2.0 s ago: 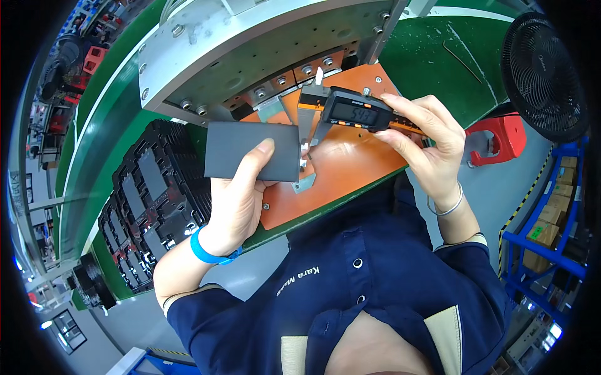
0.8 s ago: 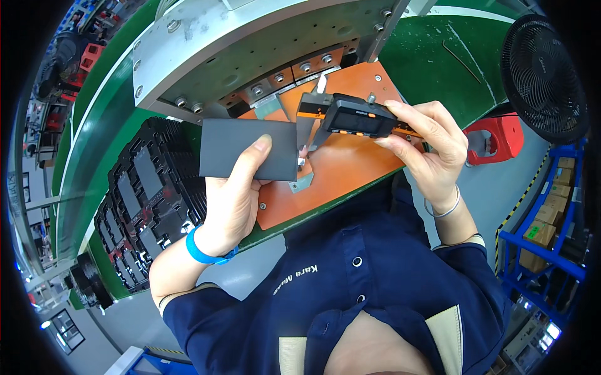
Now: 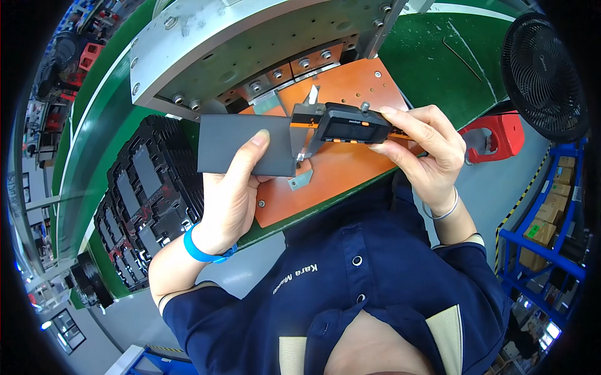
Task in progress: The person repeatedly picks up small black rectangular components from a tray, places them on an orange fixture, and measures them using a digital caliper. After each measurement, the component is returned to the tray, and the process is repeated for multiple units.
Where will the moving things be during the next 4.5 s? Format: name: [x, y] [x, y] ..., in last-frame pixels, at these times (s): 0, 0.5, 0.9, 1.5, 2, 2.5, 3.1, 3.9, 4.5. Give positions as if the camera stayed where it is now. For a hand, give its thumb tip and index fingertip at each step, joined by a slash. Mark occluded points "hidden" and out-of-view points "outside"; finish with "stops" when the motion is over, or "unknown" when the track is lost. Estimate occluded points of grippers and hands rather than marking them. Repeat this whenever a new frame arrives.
digital caliper: [354, 126] [398, 101] [438, 73] [425, 73] stops
black rectangular battery cell: [246, 145] [230, 141] [155, 233] [176, 227] stops
left hand: [258, 132]/[265, 121] [248, 146]/[247, 129] [161, 234]/[151, 220] [178, 244]/[172, 226] [142, 252]/[145, 226] [141, 226]/[136, 221] [156, 226]/[126, 216] [129, 247]/[127, 240] [111, 283]/[107, 275]
right hand: [375, 147]/[384, 106] [427, 118]/[435, 87] [447, 86]/[451, 75] [434, 81]/[440, 67] stops

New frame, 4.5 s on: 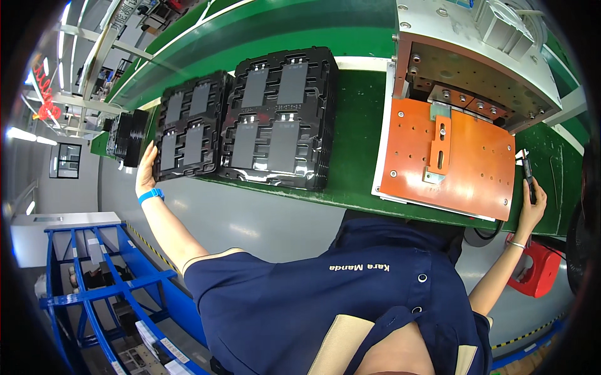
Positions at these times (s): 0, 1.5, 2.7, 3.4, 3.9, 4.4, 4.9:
black rectangular battery cell: [292, 83] [292, 89] [464, 167] [463, 166] [460, 166] [458, 167] [453, 166]
black rectangular battery cell: [254, 87] [254, 87] [256, 86] [256, 87] [255, 85] [253, 71] [328, 61]
left hand: [158, 147]/[158, 139] [269, 80]/[241, 81] [254, 68]/[244, 82] [247, 66]/[244, 80] [246, 64]/[241, 80] [245, 60]/[235, 72] [306, 40]/[286, 48]
right hand: [528, 184]/[534, 178] [310, 80]/[308, 78] [479, 176]/[468, 150] [490, 180]/[489, 164] [488, 182]/[490, 167] [474, 201]/[482, 176] [476, 154]/[479, 140]

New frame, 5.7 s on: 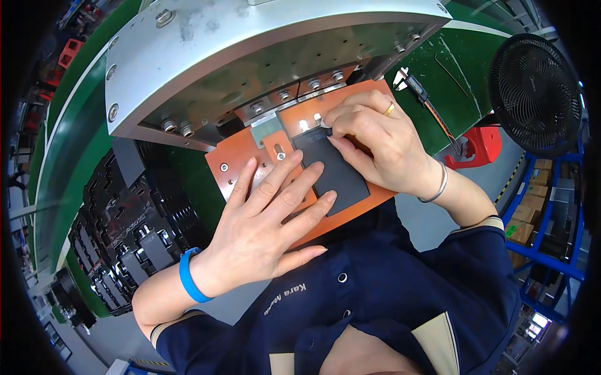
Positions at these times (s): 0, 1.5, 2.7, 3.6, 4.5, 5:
digital caliper: [416, 89] [416, 89] [416, 89] [416, 89] [414, 88] [387, 112]
black rectangular battery cell: [331, 172] [313, 143] [316, 148] [346, 148] [249, 160] [248, 163]
left hand: [320, 252]/[327, 202] [318, 249]/[315, 179] unknown
right hand: [338, 139]/[335, 128] [345, 188]/[343, 159] [345, 190]/[341, 162] [370, 153]/[358, 116] [429, 111]/[433, 102] [408, 138]/[420, 101]

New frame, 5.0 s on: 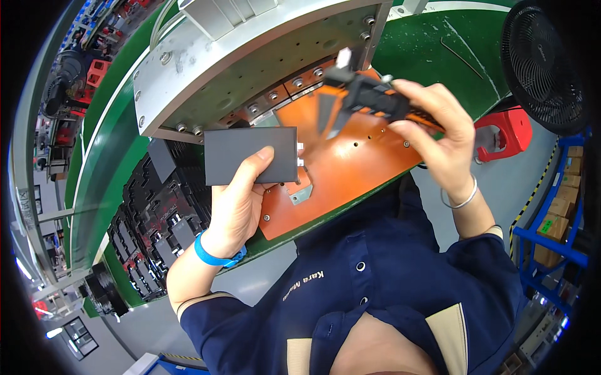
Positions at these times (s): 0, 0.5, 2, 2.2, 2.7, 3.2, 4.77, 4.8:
digital caliper: [376, 98] [348, 110] [349, 127] [347, 127] [349, 126] [458, 68] [421, 75] [421, 75]
black rectangular battery cell: [251, 156] [250, 157] [250, 154] [250, 154] [251, 150] [160, 214] [147, 202] [147, 202]
left hand: [263, 150]/[278, 139] [263, 151]/[276, 138] [259, 147]/[264, 137] [260, 147]/[264, 137] [262, 144]/[267, 133] [156, 206]/[150, 193] [151, 212]/[141, 198] [151, 213]/[142, 198]
right hand: [397, 121]/[398, 81] [370, 130]/[367, 92] [368, 144]/[365, 108] [367, 146]/[364, 110] [367, 145]/[366, 108] [465, 95]/[468, 70] [169, 159]/[160, 154] [172, 158]/[165, 152]

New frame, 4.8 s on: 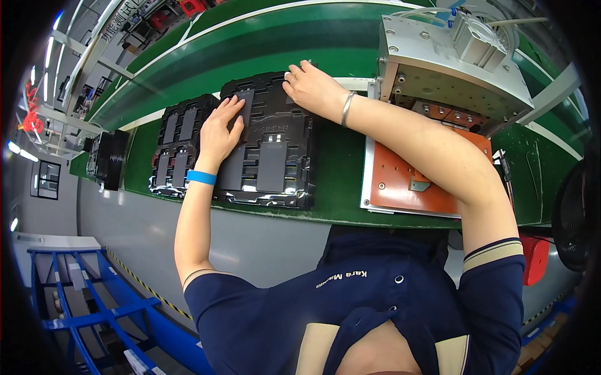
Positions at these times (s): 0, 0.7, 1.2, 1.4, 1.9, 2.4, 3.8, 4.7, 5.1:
black rectangular battery cell: [292, 92] [457, 170] [441, 174] [441, 175] [442, 171] [441, 174] [440, 151] stops
left hand: [239, 118]/[241, 101] [268, 97]/[281, 73] [407, 233]/[442, 196] [407, 236]/[441, 200] [409, 232]/[442, 199] [408, 230]/[440, 198] [415, 222]/[436, 177] [418, 222]/[431, 186] [416, 220]/[432, 184]
right hand: [300, 92]/[297, 83] [466, 192]/[461, 165] [449, 161]/[446, 146] [451, 160]/[447, 145] [452, 161]/[452, 150] [452, 159]/[446, 142] [441, 195]/[450, 170] stops

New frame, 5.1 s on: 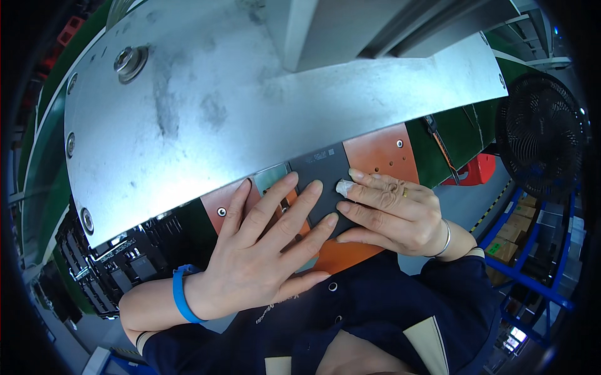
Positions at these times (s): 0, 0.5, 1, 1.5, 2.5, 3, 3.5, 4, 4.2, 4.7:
digital caliper: [431, 126] [431, 126] [431, 126] [431, 126] [436, 117] [394, 186] [386, 186] [385, 193] [384, 193] [391, 207]
black rectangular battery cell: [324, 187] [321, 186] [329, 188] [367, 222] [259, 221] [259, 220] [257, 222] [255, 222] [254, 223] [259, 221]
left hand: [322, 278]/[326, 226] [317, 272]/[327, 223] [316, 271]/[329, 223] [319, 265]/[339, 269] [287, 218]/[294, 192] [287, 222]/[289, 189] [286, 225]/[288, 192] [284, 221]/[284, 191] [282, 222]/[283, 189] [288, 222]/[290, 195]
right hand: [347, 234]/[349, 205] [347, 234]/[345, 206] [372, 167]/[367, 138] [401, 226]/[404, 160] [444, 143]/[453, 129] [397, 207]/[428, 175] [391, 208]/[420, 175] [389, 211]/[420, 181] [388, 210]/[419, 181] [394, 219]/[428, 192]

